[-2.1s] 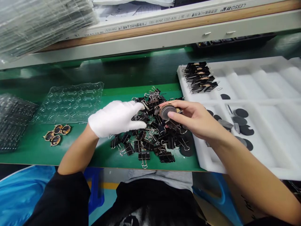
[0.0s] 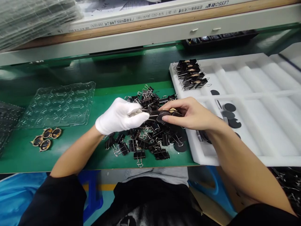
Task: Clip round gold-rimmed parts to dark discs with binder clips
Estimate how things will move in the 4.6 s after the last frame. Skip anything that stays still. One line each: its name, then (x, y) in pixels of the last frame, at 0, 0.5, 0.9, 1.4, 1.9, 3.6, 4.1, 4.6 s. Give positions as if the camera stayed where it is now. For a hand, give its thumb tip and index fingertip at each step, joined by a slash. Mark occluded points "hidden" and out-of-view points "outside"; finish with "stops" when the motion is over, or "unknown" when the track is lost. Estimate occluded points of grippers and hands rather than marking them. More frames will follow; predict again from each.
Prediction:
round gold-rimmed part with dark disc: (166, 116) (166, 116) (162, 112) (167, 116) (179, 116) hidden hidden hidden
black binder clip: (177, 115) (176, 117) (181, 116) (187, 115) (193, 113) hidden hidden hidden
black binder clip: (154, 116) (155, 120) (154, 109) (156, 115) (167, 120) hidden hidden hidden
round gold-rimmed part: hidden hidden hidden hidden hidden (47, 138) (60, 133) (90, 125)
left hand: (145, 113)/(130, 121) (146, 117)/(134, 125) (150, 102)/(147, 125) (154, 111)/(143, 125) (162, 129)/(162, 120) (54, 138)/(45, 134) (64, 136)/(62, 137) unknown
right hand: (162, 120)/(160, 117) (161, 122)/(160, 122) (162, 114)/(157, 114) (175, 112)/(165, 106) (184, 115)/(177, 112) unknown

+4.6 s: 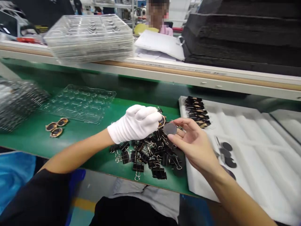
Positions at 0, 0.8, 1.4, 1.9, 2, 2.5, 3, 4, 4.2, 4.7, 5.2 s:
round gold-rimmed part: (107, 125) (173, 127) (176, 127) (181, 125) (181, 125) (182, 125) (184, 124) (178, 130) (173, 131) (180, 127) (181, 126)
dark disc: (170, 129) (174, 126) (176, 127) (182, 125) (182, 125) (183, 125) (185, 125) (179, 131) (173, 132) (181, 128) (182, 127)
black binder clip: hidden hidden hidden hidden hidden hidden hidden (174, 119) (173, 120) (170, 123) (174, 125)
right hand: (167, 134)/(172, 124) (170, 134)/(171, 127) (175, 128)/(175, 125) (180, 126)/(179, 124) (180, 126)/(179, 124) (181, 126)/(181, 123) (183, 126)/(182, 123) (178, 132)/(176, 127) (172, 133)/(172, 128) (180, 129)/(179, 124) (179, 128)/(179, 123)

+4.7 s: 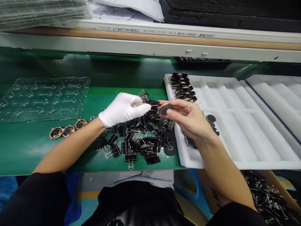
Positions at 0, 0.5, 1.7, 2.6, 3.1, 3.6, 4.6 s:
round gold-rimmed part: (166, 110) (167, 108) (180, 100) (165, 116) (162, 120) (165, 118) (167, 119)
dark disc: (166, 110) (167, 110) (183, 98) (163, 117) (160, 121) (161, 119) (162, 124)
black binder clip: (154, 107) (160, 109) (183, 106) hidden hidden hidden (176, 122)
black binder clip: hidden hidden hidden (159, 108) (151, 113) (154, 114) (154, 119)
left hand: (150, 108)/(133, 114) (153, 110)/(137, 119) (137, 118)/(143, 121) (156, 108)/(151, 101) (152, 112)/(137, 116) (150, 107)/(138, 115) (152, 125)/(152, 118)
right hand: (165, 112)/(164, 107) (164, 112)/(163, 105) (181, 93)/(173, 97) (157, 120)/(156, 119) (153, 125)/(153, 125) (153, 123)/(157, 125) (155, 126)/(158, 126)

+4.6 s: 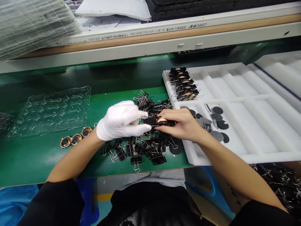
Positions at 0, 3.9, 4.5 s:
round gold-rimmed part: (161, 121) (197, 70) (197, 70)
black binder clip: (171, 123) (201, 70) (201, 70)
black binder clip: (151, 121) (192, 71) (192, 71)
round gold-rimmed part: hidden (139, 117) (153, 114)
left hand: (150, 127)/(150, 119) (136, 126)/(142, 128) (145, 124)/(151, 130)
right hand: (155, 126)/(158, 127) (165, 110)/(162, 113) (160, 116)/(158, 108)

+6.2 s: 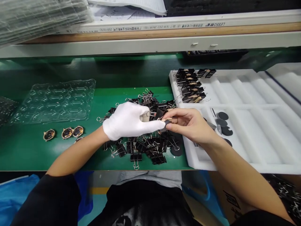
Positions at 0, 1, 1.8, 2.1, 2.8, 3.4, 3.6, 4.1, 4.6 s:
round gold-rimmed part: (166, 122) (172, 109) (177, 108) (169, 116) (168, 120) (170, 119) (170, 121) (168, 119) (169, 119)
dark disc: (166, 124) (172, 111) (178, 108) (169, 117) (168, 122) (170, 120) (170, 122) stops
black binder clip: (159, 114) (164, 113) (178, 119) (172, 129) (176, 125) (179, 123) (178, 125) (177, 121) (177, 117)
black binder clip: hidden hidden (140, 116) (156, 109) (158, 113) (162, 118) (162, 122) (161, 118) (160, 117)
left hand: (159, 124)/(140, 124) (157, 116)/(144, 124) (137, 115)/(125, 120) (148, 104)/(138, 116) (159, 115)/(144, 122) (156, 118)/(141, 124) (157, 121)/(143, 126) (161, 115)/(153, 133) (162, 119)/(150, 126)
right hand: (164, 127)/(163, 120) (170, 110)/(169, 105) (171, 107)/(168, 106) (165, 118)/(162, 113) (163, 122)/(160, 119) (160, 126)/(165, 125) (161, 127)/(163, 128) (168, 119)/(162, 120) (167, 123)/(165, 113)

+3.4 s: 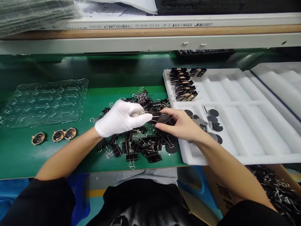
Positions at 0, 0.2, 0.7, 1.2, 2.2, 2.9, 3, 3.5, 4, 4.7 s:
round gold-rimmed part: (164, 117) (164, 119) (163, 117) (164, 118) (171, 118) (215, 82) (224, 66) (199, 71) (203, 72) (202, 73)
black binder clip: (172, 121) (172, 122) (173, 119) (173, 116) (182, 118) (231, 77) (235, 64) (205, 70) hidden hidden
black binder clip: (156, 117) (156, 120) (156, 117) (155, 116) (160, 117) (204, 85) (214, 69) (193, 72) (196, 71) (195, 73)
left hand: (150, 116)/(135, 123) (151, 120)/(137, 125) (154, 114)/(147, 132) (156, 117)/(144, 125) (159, 124)/(146, 133) (141, 115)/(143, 104) (120, 113)/(123, 106) unknown
right hand: (155, 125)/(159, 123) (155, 126)/(157, 126) (162, 118)/(156, 119) (161, 122)/(158, 111) (160, 125)/(163, 119) (200, 93)/(200, 89) (212, 75)/(214, 71) (199, 75)/(200, 71) (205, 79)/(207, 71) (200, 76)/(200, 73)

